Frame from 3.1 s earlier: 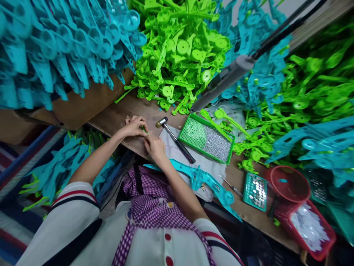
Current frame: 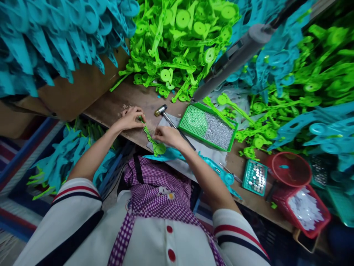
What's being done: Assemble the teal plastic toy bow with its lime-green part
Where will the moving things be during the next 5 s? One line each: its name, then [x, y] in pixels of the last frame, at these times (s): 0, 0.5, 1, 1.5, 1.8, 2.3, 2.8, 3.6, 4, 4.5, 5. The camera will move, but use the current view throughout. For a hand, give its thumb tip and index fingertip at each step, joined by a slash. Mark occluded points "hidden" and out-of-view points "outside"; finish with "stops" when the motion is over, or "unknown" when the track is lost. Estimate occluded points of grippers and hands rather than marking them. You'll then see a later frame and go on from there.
left hand: [144, 126]/[144, 123] [144, 126]/[144, 123] [144, 126]/[144, 123] [143, 126]/[144, 123] [143, 126]/[144, 123] [152, 141]/[154, 140] [153, 143]/[153, 144] [154, 145]/[160, 144] [153, 145]/[166, 148] [152, 144]/[169, 151] [153, 144]/[170, 152]
right hand: [153, 139]/[155, 139] [153, 144]/[149, 138] [153, 147]/[149, 142] [153, 149]/[150, 142] [154, 153]/[151, 149] [156, 150]/[154, 147] [161, 147]/[162, 147] [169, 152]/[170, 153] [170, 152]/[170, 152] [176, 154]/[175, 154] [176, 152]/[175, 152]

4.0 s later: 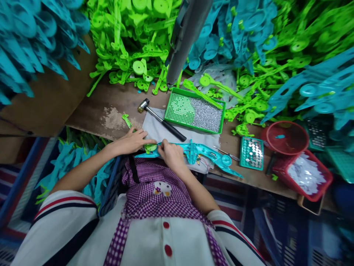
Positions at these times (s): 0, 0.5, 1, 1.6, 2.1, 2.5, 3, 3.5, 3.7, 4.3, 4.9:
left hand: [142, 142]/[156, 142] [141, 141]/[160, 145] [142, 142]/[161, 145] [144, 143]/[161, 146] [143, 142]/[159, 145] [143, 142]/[160, 146] [142, 139]/[155, 135] [123, 117]/[124, 111] [143, 100]/[144, 95] [129, 129]/[129, 124] [128, 135]/[127, 130]
right hand: [160, 145]/[162, 146] [167, 147]/[167, 147] [167, 144]/[166, 145] [168, 145]/[168, 146] [178, 146]/[175, 146] [179, 143]/[178, 148] [179, 143]/[180, 146] [160, 142]/[158, 140] [166, 141]/[163, 138] [206, 83]/[217, 80] [224, 83]/[228, 93]

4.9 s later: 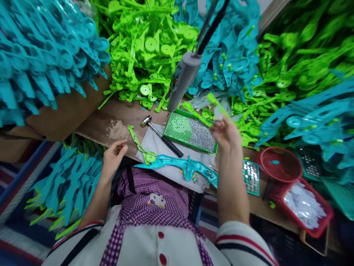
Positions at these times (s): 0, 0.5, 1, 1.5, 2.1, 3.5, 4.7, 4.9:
translucent plastic blade insert: [218, 117] [130, 145] [133, 144] [137, 146] stops
left hand: [129, 146]/[128, 141] [136, 153]/[136, 149] [137, 149]/[132, 146] [142, 150]/[135, 146] [135, 139]/[133, 132] [136, 136]/[131, 130] [134, 137]/[136, 129] [133, 137]/[132, 128]
right hand: [216, 110]/[219, 119] [151, 152]/[149, 147] [152, 151]/[150, 149] [148, 153]/[146, 151] stops

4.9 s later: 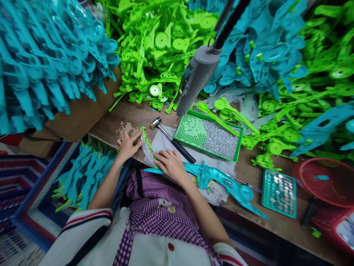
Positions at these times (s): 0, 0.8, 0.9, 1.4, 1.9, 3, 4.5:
lime-green limb cover: [120, 98] [120, 98] [120, 98] [128, 112] [130, 123] [153, 152] [153, 150]
left hand: [142, 140]/[141, 131] [135, 135]/[134, 124] [126, 123]/[124, 114] [121, 132]/[123, 132] [119, 139]/[121, 138] [134, 136]/[138, 131] [144, 138]/[145, 134]
right hand: [154, 161]/[152, 154] [155, 161]/[153, 152] [155, 160]/[154, 151] [162, 165]/[159, 156] [155, 145]/[152, 137] [158, 160]/[157, 158] [159, 163]/[157, 155]

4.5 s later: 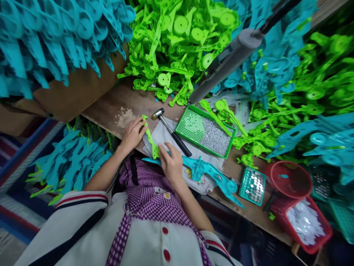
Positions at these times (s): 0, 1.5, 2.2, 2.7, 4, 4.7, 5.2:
translucent plastic blade insert: [147, 145] [147, 142] [147, 141] [148, 141] hidden [146, 134] [146, 134]
gray electric screwdriver: [227, 65] [224, 86] [217, 90] [201, 81] [139, 85] [223, 99] [223, 99]
left hand: [146, 126]/[147, 123] [149, 133]/[149, 125] [148, 133]/[149, 124] [148, 133]/[149, 125] [148, 134]/[149, 125] [157, 160]/[163, 151] [156, 159]/[162, 150]
right hand: [159, 153]/[157, 145] [207, 86]/[195, 91] [205, 86]/[193, 91] [186, 84]/[172, 87] [133, 87]/[138, 98] [210, 96]/[199, 101] [209, 98]/[200, 103]

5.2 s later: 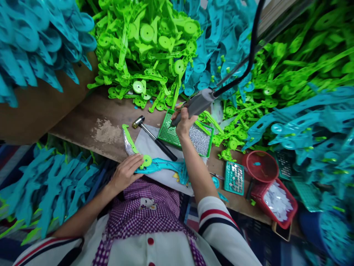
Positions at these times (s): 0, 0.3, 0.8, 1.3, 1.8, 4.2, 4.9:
teal plastic bow body: [182, 171] [182, 170] [182, 167] [183, 169] [186, 170] [179, 182] [170, 174]
lime-green limb cover: [134, 149] [134, 148] [134, 148] [133, 149] [136, 147] [132, 142] [115, 143]
gray electric screwdriver: [194, 106] [213, 109] [207, 110] [201, 111] [195, 112] [157, 144] [182, 106]
left hand: [142, 170]/[146, 160] [142, 170]/[146, 160] [143, 169]/[145, 162] [142, 169]/[144, 163] [148, 165]/[149, 156] [145, 151]/[145, 150] [129, 150]/[126, 148]
right hand: [182, 105]/[175, 109] [197, 108]/[185, 108] unknown

